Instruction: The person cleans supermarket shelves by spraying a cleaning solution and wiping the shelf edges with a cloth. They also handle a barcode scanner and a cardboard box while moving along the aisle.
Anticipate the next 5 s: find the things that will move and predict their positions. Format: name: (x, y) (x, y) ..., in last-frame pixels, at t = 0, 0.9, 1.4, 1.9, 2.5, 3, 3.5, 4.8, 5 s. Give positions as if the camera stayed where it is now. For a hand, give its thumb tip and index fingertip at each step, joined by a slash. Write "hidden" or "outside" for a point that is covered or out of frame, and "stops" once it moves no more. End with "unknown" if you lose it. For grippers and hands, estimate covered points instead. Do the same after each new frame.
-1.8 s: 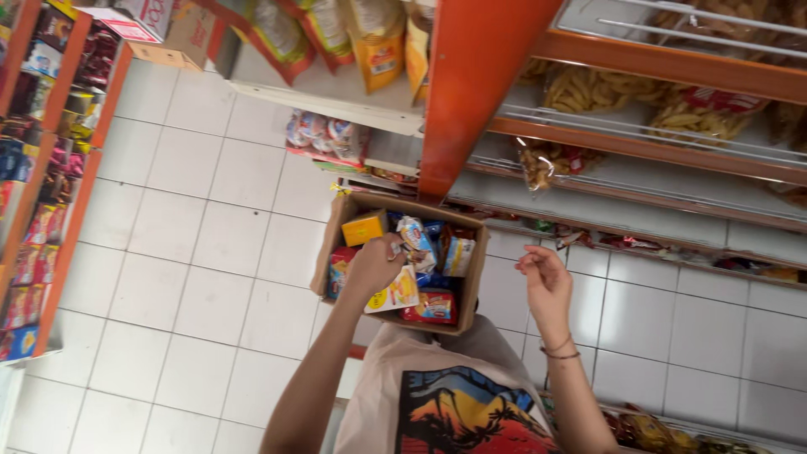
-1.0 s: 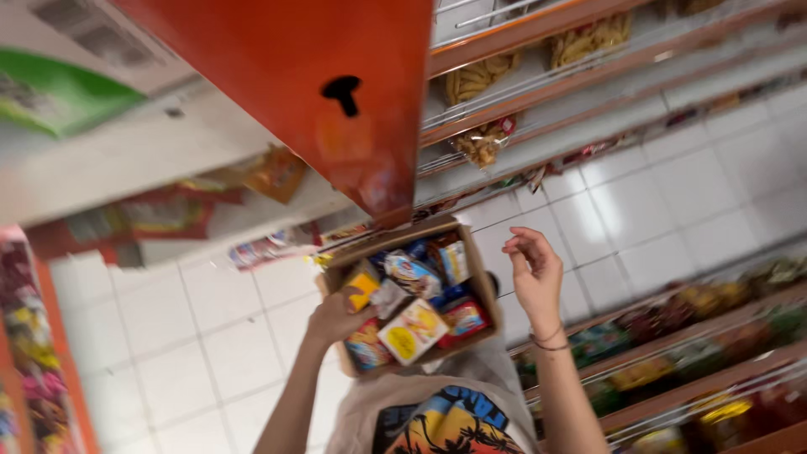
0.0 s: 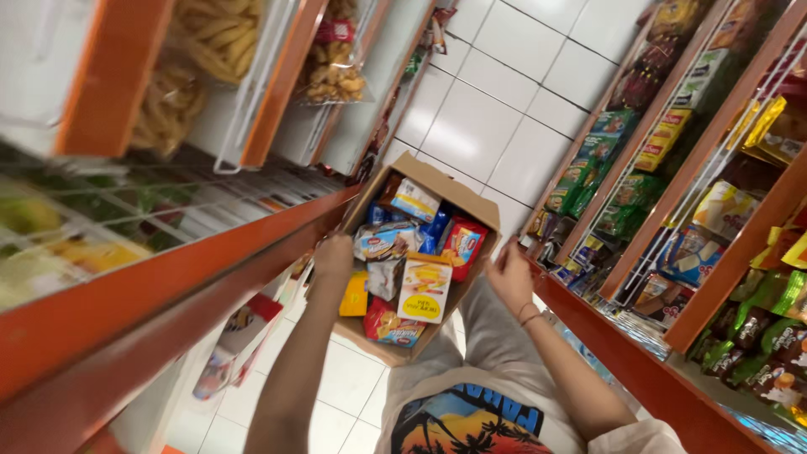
cardboard box filled with snacks: (414, 262) (408, 260) (435, 256) (482, 213) (542, 123) (590, 36) outside outside outside
left hand: (341, 242)/(341, 243) (340, 239)/(334, 244) (366, 245)/(362, 245) (410, 203)/(405, 199) (469, 98)/(463, 96) outside outside outside outside
right hand: (487, 257)/(502, 258) (466, 285)/(481, 270) (504, 272)/(514, 257) (554, 226)/(563, 211) (620, 132)/(633, 115) (673, 46)/(693, 22) outside outside outside

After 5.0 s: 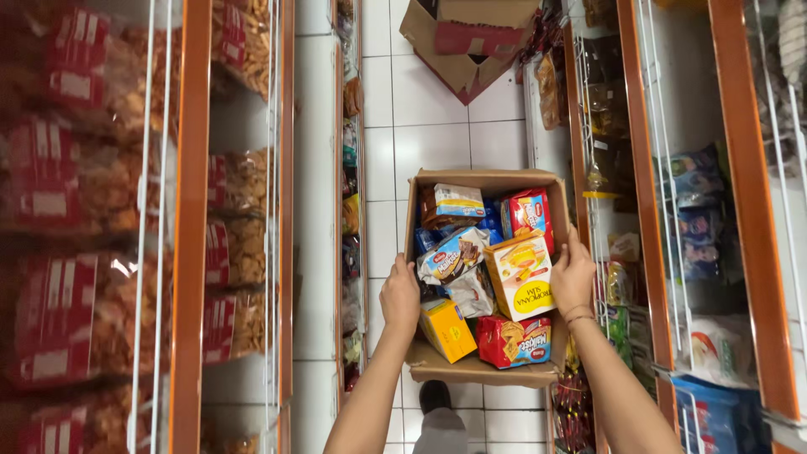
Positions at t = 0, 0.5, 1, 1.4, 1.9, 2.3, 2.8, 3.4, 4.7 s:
cardboard box filled with snacks: (487, 275) (487, 197) (493, 115) (495, 79) (497, 52) (498, 50) (496, 56) (496, 44) outside
left hand: (412, 265)/(401, 258) (413, 186)/(404, 181) (422, 107)/(411, 102) (425, 70)/(412, 65) (425, 45)/(414, 37) (427, 44)/(417, 38) (427, 49)/(416, 42) (425, 34)/(415, 27) outside
right hand: (566, 248)/(570, 225) (566, 166)/(570, 141) (571, 73)/(574, 47) (570, 34)/(574, 9) (570, 10)/outside (573, 4)/outside (571, 9)/outside outside outside

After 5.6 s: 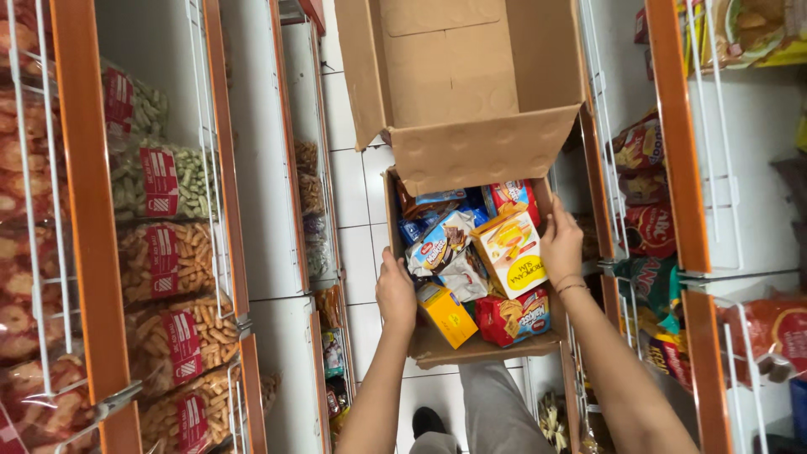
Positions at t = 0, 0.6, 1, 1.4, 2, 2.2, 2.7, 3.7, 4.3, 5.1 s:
empty open cardboard box: (460, 63) (462, 21) stops
left hand: (399, 259)/(387, 250) (400, 262)/(385, 251) (402, 264)/(378, 249) (433, 278)/(419, 252) outside outside outside outside outside unknown
right hand: (552, 217)/(552, 191) (546, 217)/(548, 194) (554, 229)/(559, 212) (579, 310)/(586, 293) outside outside outside outside outside unknown

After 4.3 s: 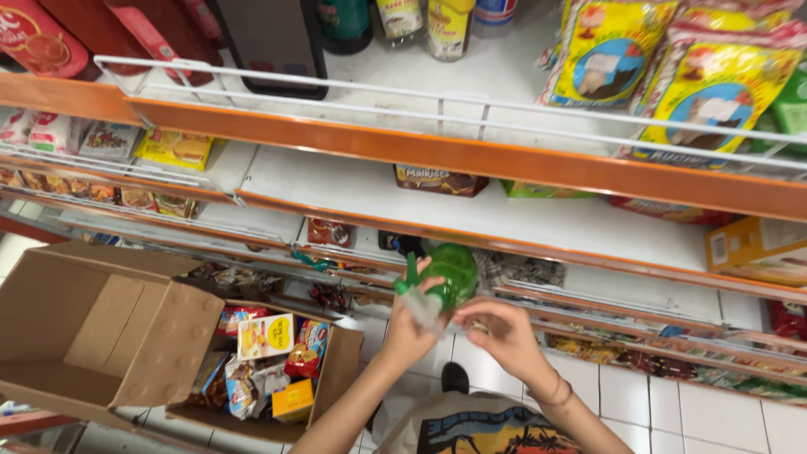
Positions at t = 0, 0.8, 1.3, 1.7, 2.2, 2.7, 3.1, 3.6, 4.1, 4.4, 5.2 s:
green spray bottle: (441, 284) (730, 210) outside outside outside outside outside outside outside (761, 139) (324, 52)
left hand: (453, 316)/(443, 280) outside outside outside outside unknown
right hand: (460, 335)/(453, 306) (625, 270)/(748, 197) (743, 213)/outside (791, 206)/outside outside outside outside outside (729, 215)/outside (624, 205)/outside (274, 140)/outside

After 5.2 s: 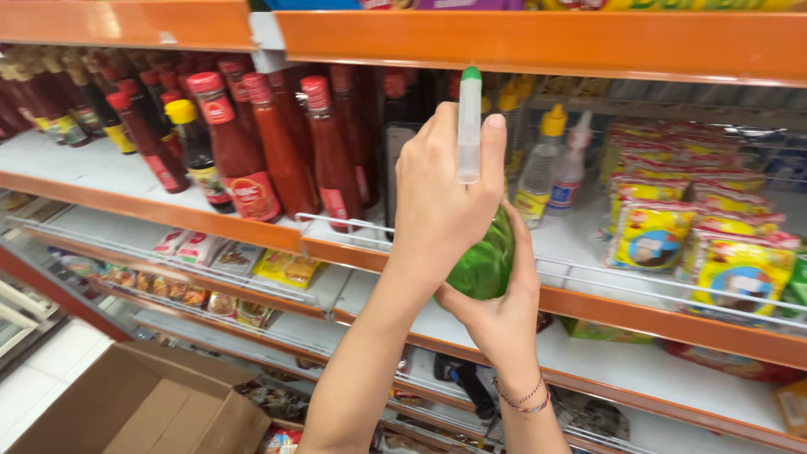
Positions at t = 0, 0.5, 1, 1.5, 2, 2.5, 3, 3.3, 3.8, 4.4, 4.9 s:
green spray bottle: (477, 233) (364, 226) (352, 374) (418, 398) (561, 441) outside outside outside outside outside outside
left hand: (496, 116)/(475, 137) (325, 115)/(321, 138) (358, 314)/(334, 298) (433, 348)/(412, 328) (626, 404)/(588, 370) outside outside outside outside outside (521, 415)/(505, 420)
right hand: (432, 280)/(498, 201) (326, 281)/(376, 194) (325, 423)/(362, 340) (387, 438)/(431, 377) outside/(575, 424) outside outside outside outside outside outside

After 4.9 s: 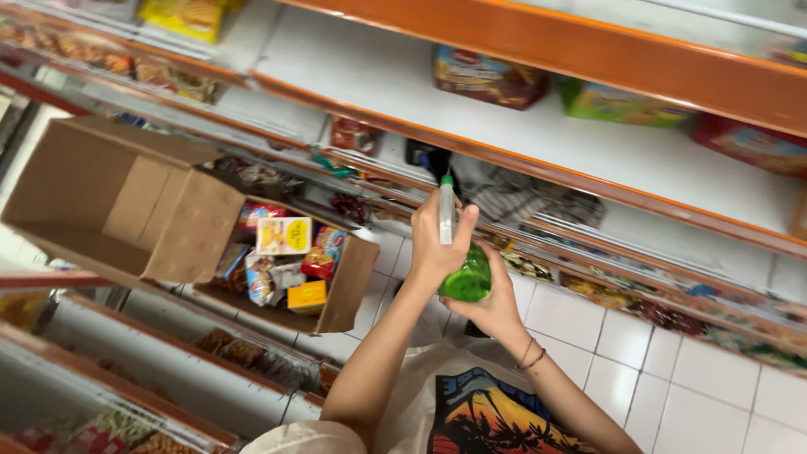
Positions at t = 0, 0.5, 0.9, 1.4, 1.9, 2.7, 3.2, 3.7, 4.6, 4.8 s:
green spray bottle: (463, 265) (358, 235) (329, 220) (473, 248) (654, 293) (688, 249) stops
checkered cloth: (517, 199) (517, 199) (517, 199) (517, 199) (517, 199) (517, 199) (532, 214) (537, 243) (537, 263) (538, 265)
left hand: (475, 206)/(458, 209) (331, 176)/(324, 178) (301, 164)/(295, 167) (487, 241)/(475, 182) (604, 276)/(603, 280) (549, 235)/(553, 205) (514, 241)/(524, 223) (535, 315)/(532, 289) (526, 224)/(526, 196) (533, 218)/(529, 189)
right hand: (444, 299)/(473, 241) (348, 274)/(363, 211) (321, 258)/(331, 198) (448, 275)/(493, 231) (646, 327)/(702, 302) (643, 303)/(668, 279) (576, 282)/(587, 259) (532, 278)/(534, 255) (536, 319)/(531, 297) (536, 320)/(532, 298)

